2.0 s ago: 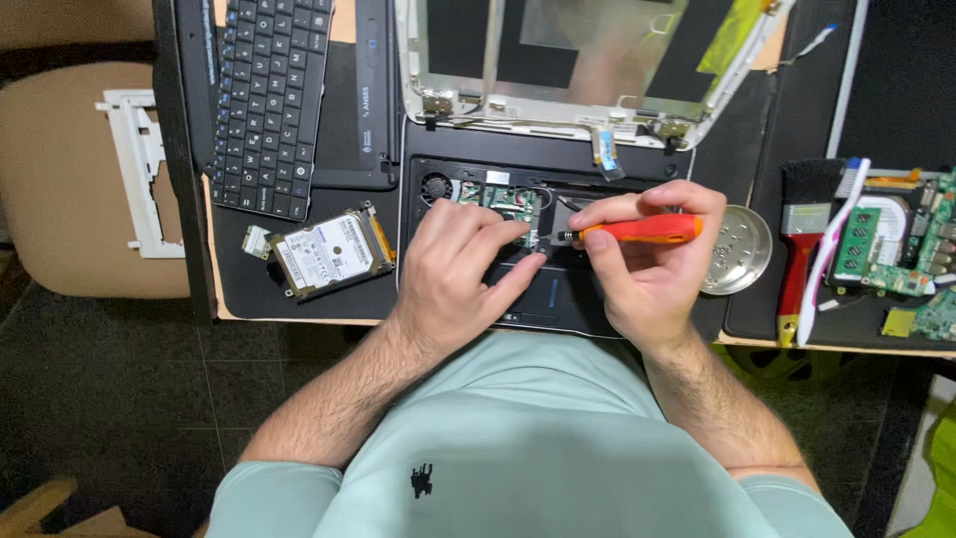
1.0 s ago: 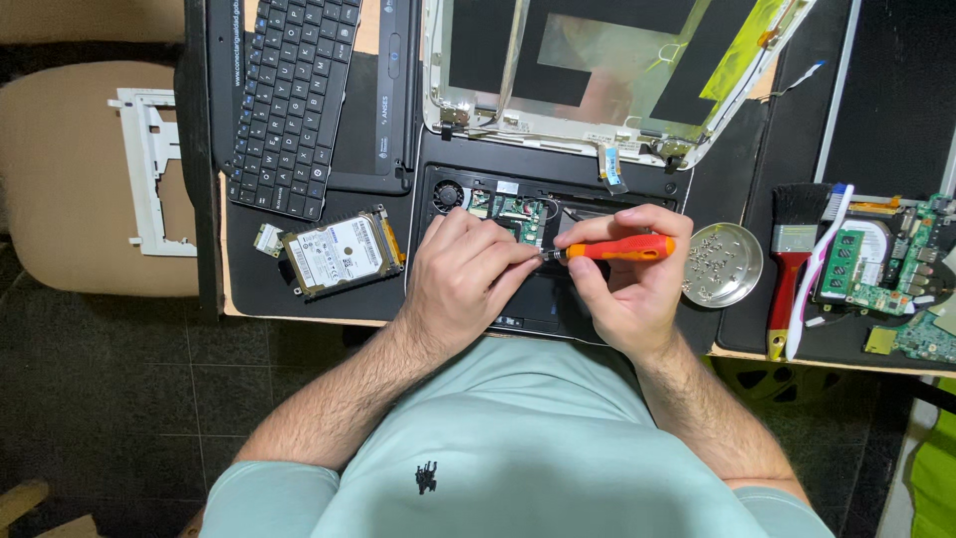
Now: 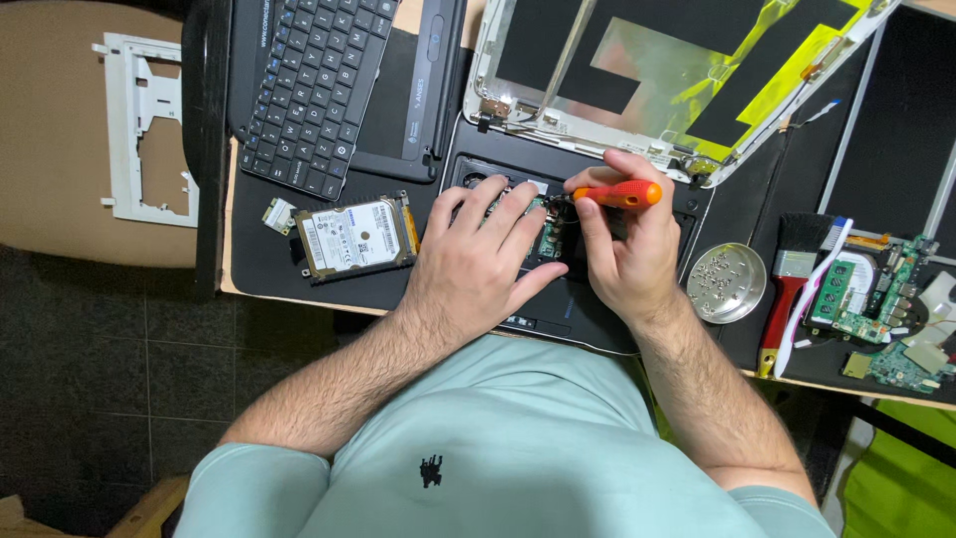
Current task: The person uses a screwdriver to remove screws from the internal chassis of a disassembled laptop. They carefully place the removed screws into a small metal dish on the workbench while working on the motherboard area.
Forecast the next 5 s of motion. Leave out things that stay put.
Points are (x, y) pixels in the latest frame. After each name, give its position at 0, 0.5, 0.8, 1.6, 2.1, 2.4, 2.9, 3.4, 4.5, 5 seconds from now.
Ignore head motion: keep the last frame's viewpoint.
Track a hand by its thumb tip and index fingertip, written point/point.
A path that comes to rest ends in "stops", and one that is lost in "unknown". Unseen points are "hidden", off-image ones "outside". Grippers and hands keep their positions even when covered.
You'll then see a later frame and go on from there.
red and orange screwdriver: (609, 196) (620, 196) (636, 197) (629, 204) (625, 202) (608, 199) (596, 198) (599, 199) (579, 199) (596, 191)
left hand: (563, 264)/(539, 212) (556, 243)/(538, 202) (551, 216)/(550, 204) (548, 214)/(544, 212) (545, 216)/(541, 202) (544, 220)/(536, 196) stops
right hand: (585, 199)/(614, 152) (592, 200)/(623, 157) (608, 206)/(640, 160) (599, 212)/(629, 170) (596, 204)/(630, 165) (580, 200)/(613, 162) (568, 199)/(593, 165) (571, 198)/(595, 172) (577, 203)/(576, 183) (591, 191)/(608, 172)

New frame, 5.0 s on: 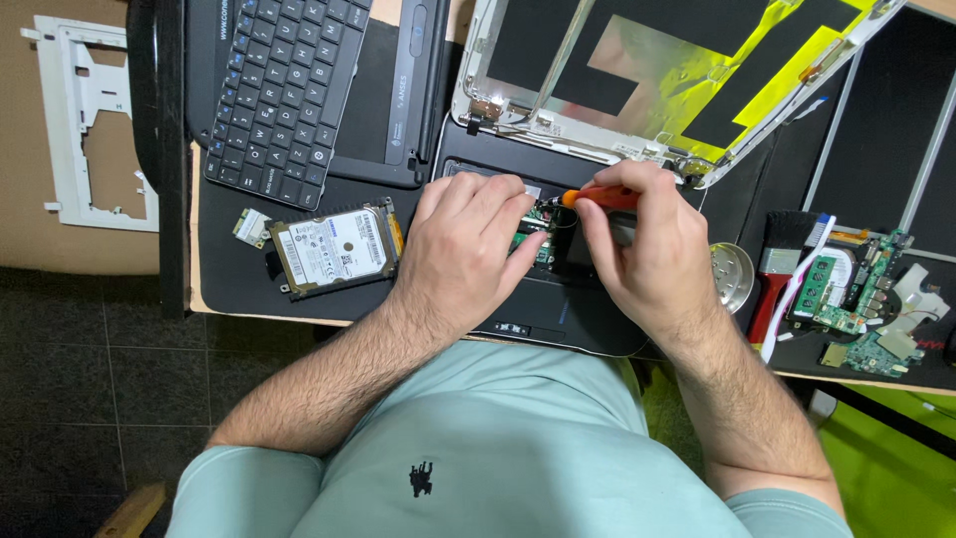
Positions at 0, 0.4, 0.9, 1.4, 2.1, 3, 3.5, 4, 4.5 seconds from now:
red and orange screwdriver: (595, 197) (581, 205) (565, 210) hidden hidden hidden hidden hidden hidden
right hand: (589, 197)/(608, 178) (576, 209)/(580, 195) (561, 210)/(630, 235) (562, 193)/(614, 213) (595, 202)/(586, 212) (540, 207)/(585, 192) (580, 209)/(562, 219) (589, 199)/(587, 208) (588, 202)/(589, 226)

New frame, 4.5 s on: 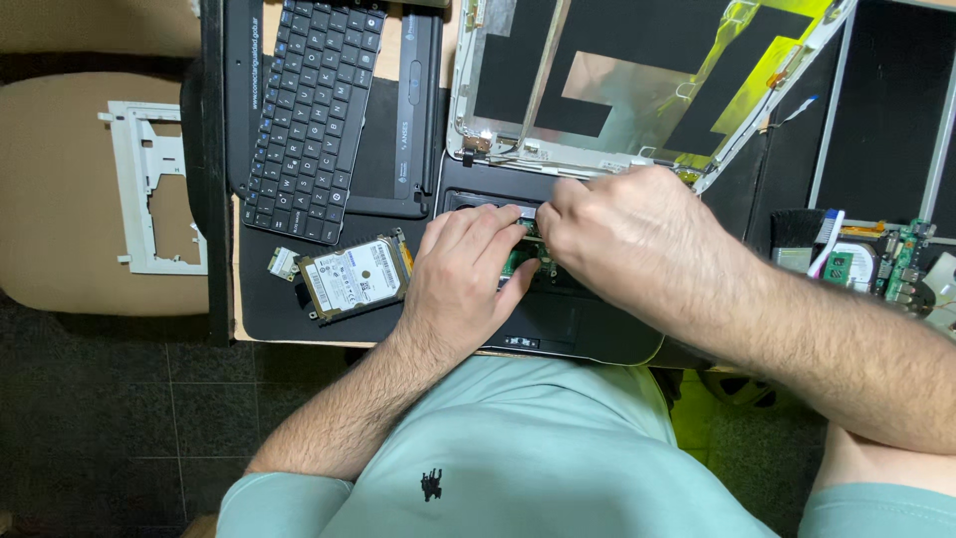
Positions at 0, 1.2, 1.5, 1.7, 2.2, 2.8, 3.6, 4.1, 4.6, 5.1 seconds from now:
red and orange screwdriver: hidden hidden hidden hidden (812, 328) (773, 310) (678, 317) (637, 294) (635, 298) (633, 303)
left hand: (530, 258)/(522, 229) (530, 252)/(521, 228) (528, 255)/(517, 230) (533, 262)/(525, 234) (520, 291)/(517, 292) (532, 315)/(519, 325) (570, 315)/(573, 290) (552, 301)/(557, 298) (551, 299)/(554, 303) (551, 299)/(557, 289)
right hand: (579, 218)/(582, 240) (555, 224)/(557, 235) (555, 225)/(556, 236) (601, 240)/(611, 242) (806, 326)/(801, 313) (748, 294)/(778, 294) (696, 318)/(701, 294) (648, 292)/(654, 270) (642, 298)/(655, 276) (620, 305)/(647, 283)

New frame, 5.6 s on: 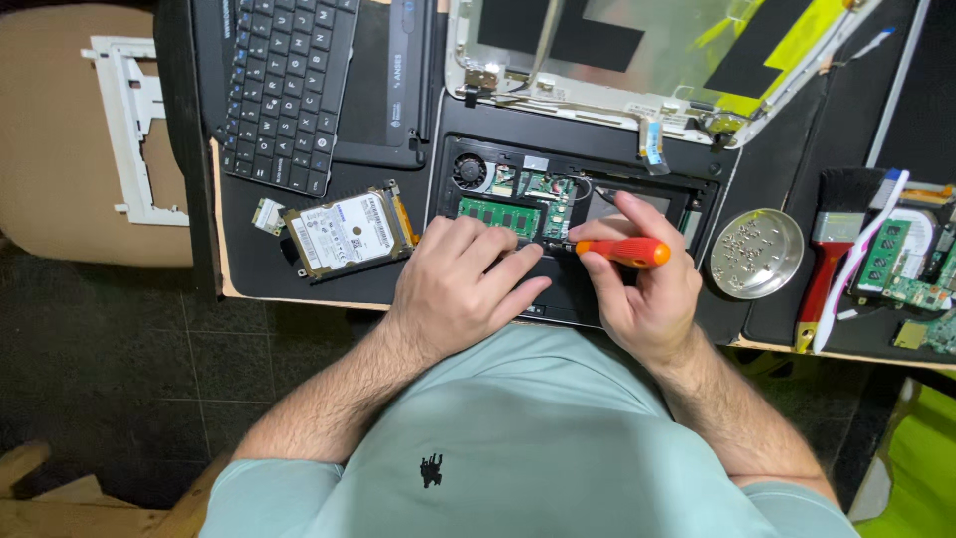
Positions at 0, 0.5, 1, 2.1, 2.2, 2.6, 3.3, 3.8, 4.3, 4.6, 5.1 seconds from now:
red and orange screwdriver: (617, 251) (604, 252) (592, 254) hidden hidden hidden hidden hidden hidden (569, 267) (736, 359)
left hand: (550, 275)/(539, 250) (543, 275)/(532, 252) (539, 272)/(531, 253) (538, 270)/(530, 255) (536, 270)/(526, 257) (534, 268)/(525, 258) (536, 268)/(526, 258) (536, 268)/(526, 254) (539, 269)/(516, 258) (545, 273)/(534, 252) (548, 273)/(554, 250)
right hand: (588, 252)/(626, 194) (580, 254)/(610, 201) (559, 252)/(577, 223) (595, 246)/(592, 244) (574, 256)/(572, 254) (577, 258)/(572, 254) (571, 244)/(576, 248) (566, 259)/(579, 255) (579, 251)/(582, 262) (616, 268)/(612, 295) (708, 351)/(722, 348)

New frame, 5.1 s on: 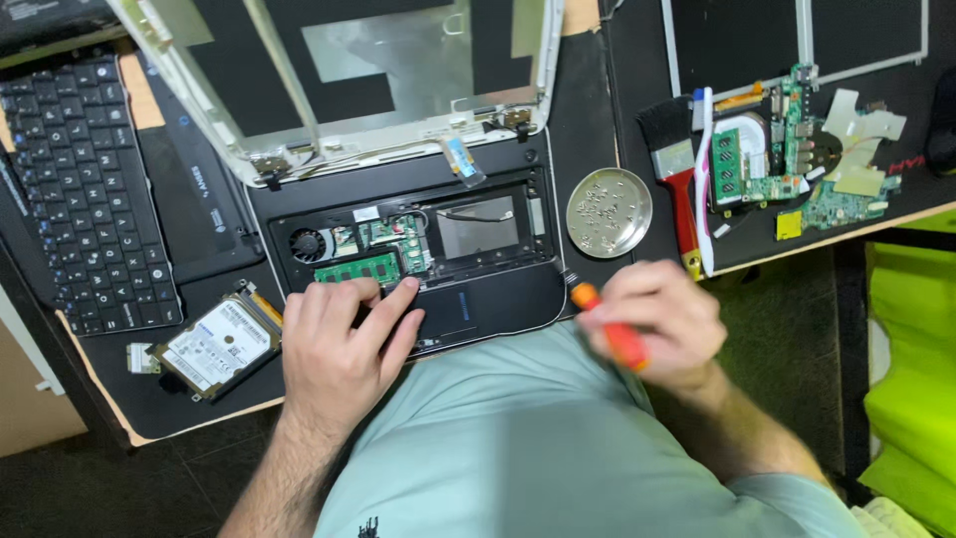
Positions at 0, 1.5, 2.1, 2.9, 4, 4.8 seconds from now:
red and orange screwdriver: (606, 323) (708, 207) (690, 203) (589, 250) (587, 271) (576, 285)
left hand: (415, 310)/(412, 286) (472, 294)/(456, 280) (471, 295)/(456, 282) (509, 284)/(510, 277) (499, 276)/(497, 280) (504, 275)/(496, 277)
right hand: (581, 324)/(592, 317) (696, 200)/(717, 188) (692, 195)/(706, 169) (591, 245)/(606, 218) (571, 270)/(601, 252) (552, 286)/(579, 269)

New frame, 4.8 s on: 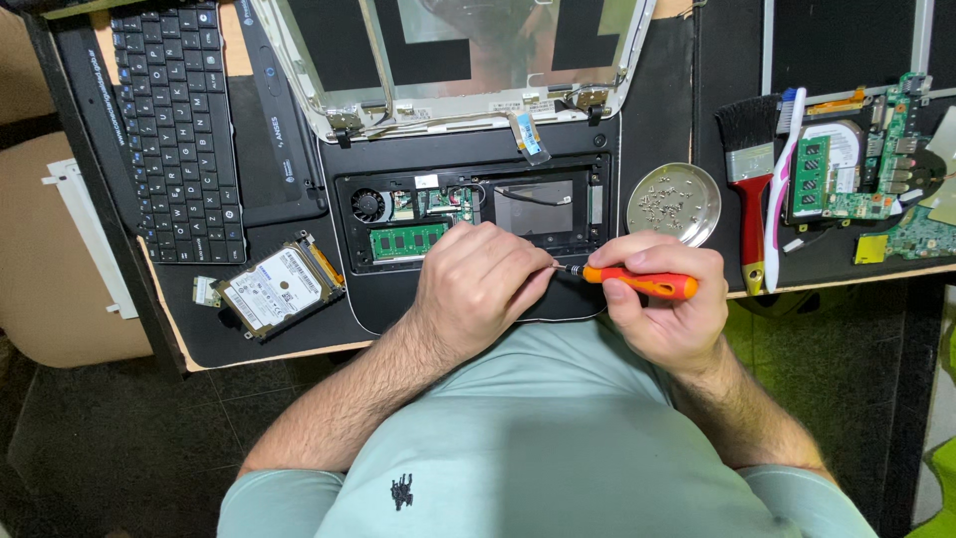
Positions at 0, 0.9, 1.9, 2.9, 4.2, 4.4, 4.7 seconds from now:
red and orange screwdriver: (630, 279) (623, 292) (617, 294) (366, 253) (361, 256) stops
left hand: (556, 260)/(547, 261) (556, 260)/(547, 261) (556, 260)/(544, 260) (357, 297)/(341, 292) (340, 290)/(333, 297) stops
right hand: (604, 277)/(635, 263) (596, 290)/(619, 277) (588, 291)/(606, 277) (349, 273)/(340, 232) (354, 265)/(337, 236) stops

